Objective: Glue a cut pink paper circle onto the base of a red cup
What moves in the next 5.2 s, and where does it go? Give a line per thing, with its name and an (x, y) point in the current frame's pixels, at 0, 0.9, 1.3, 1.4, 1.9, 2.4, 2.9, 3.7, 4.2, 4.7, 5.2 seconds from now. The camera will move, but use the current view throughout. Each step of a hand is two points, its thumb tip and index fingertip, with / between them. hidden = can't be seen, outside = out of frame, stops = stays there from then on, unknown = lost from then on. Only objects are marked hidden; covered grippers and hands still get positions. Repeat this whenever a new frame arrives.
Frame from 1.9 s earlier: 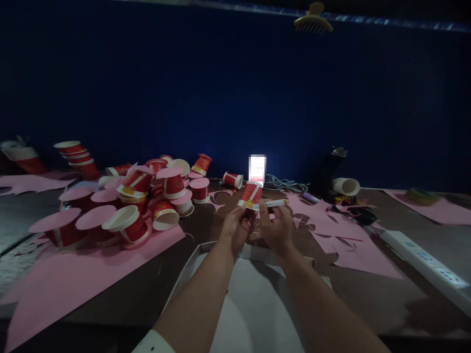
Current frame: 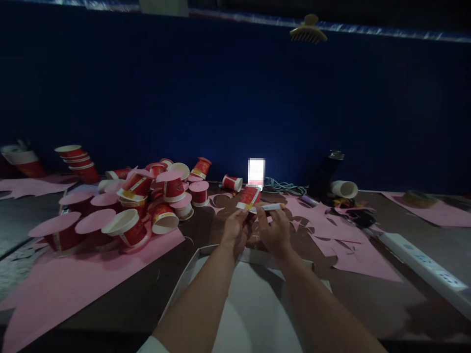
red paper cup: (249, 199) (248, 199) (249, 199) (249, 198) (249, 196) (249, 196) (246, 192) (247, 194) (245, 194) (243, 190) (246, 190)
white glue pen with orange end: (270, 207) (271, 208) (275, 209) (280, 210) (275, 208) (276, 209) (279, 209) (268, 211) (269, 210) (275, 208) (274, 209)
left hand: (253, 209)/(251, 209) (255, 210)/(253, 213) (252, 208)/(251, 209) (250, 207)/(249, 208) (249, 207)/(249, 206) (248, 206)/(247, 206) (244, 204)/(244, 203) (243, 207)/(245, 205) (245, 206)/(245, 205) (247, 204)/(248, 206) (241, 205)/(242, 200)
right hand: (258, 208)/(257, 206) (258, 208)/(255, 206) (264, 207)/(259, 203) (266, 207)/(261, 202) (262, 207)/(259, 204) (264, 207)/(260, 203) (267, 206)/(265, 197) (258, 210)/(254, 203) (257, 211)/(254, 206) (268, 205)/(266, 195) (270, 205)/(269, 195)

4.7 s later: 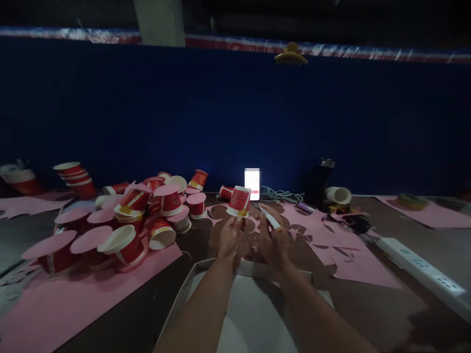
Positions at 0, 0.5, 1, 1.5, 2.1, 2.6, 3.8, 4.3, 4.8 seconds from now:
red paper cup: (239, 201) (241, 201) (251, 208) (254, 209) (249, 208) (252, 206) (243, 205) stops

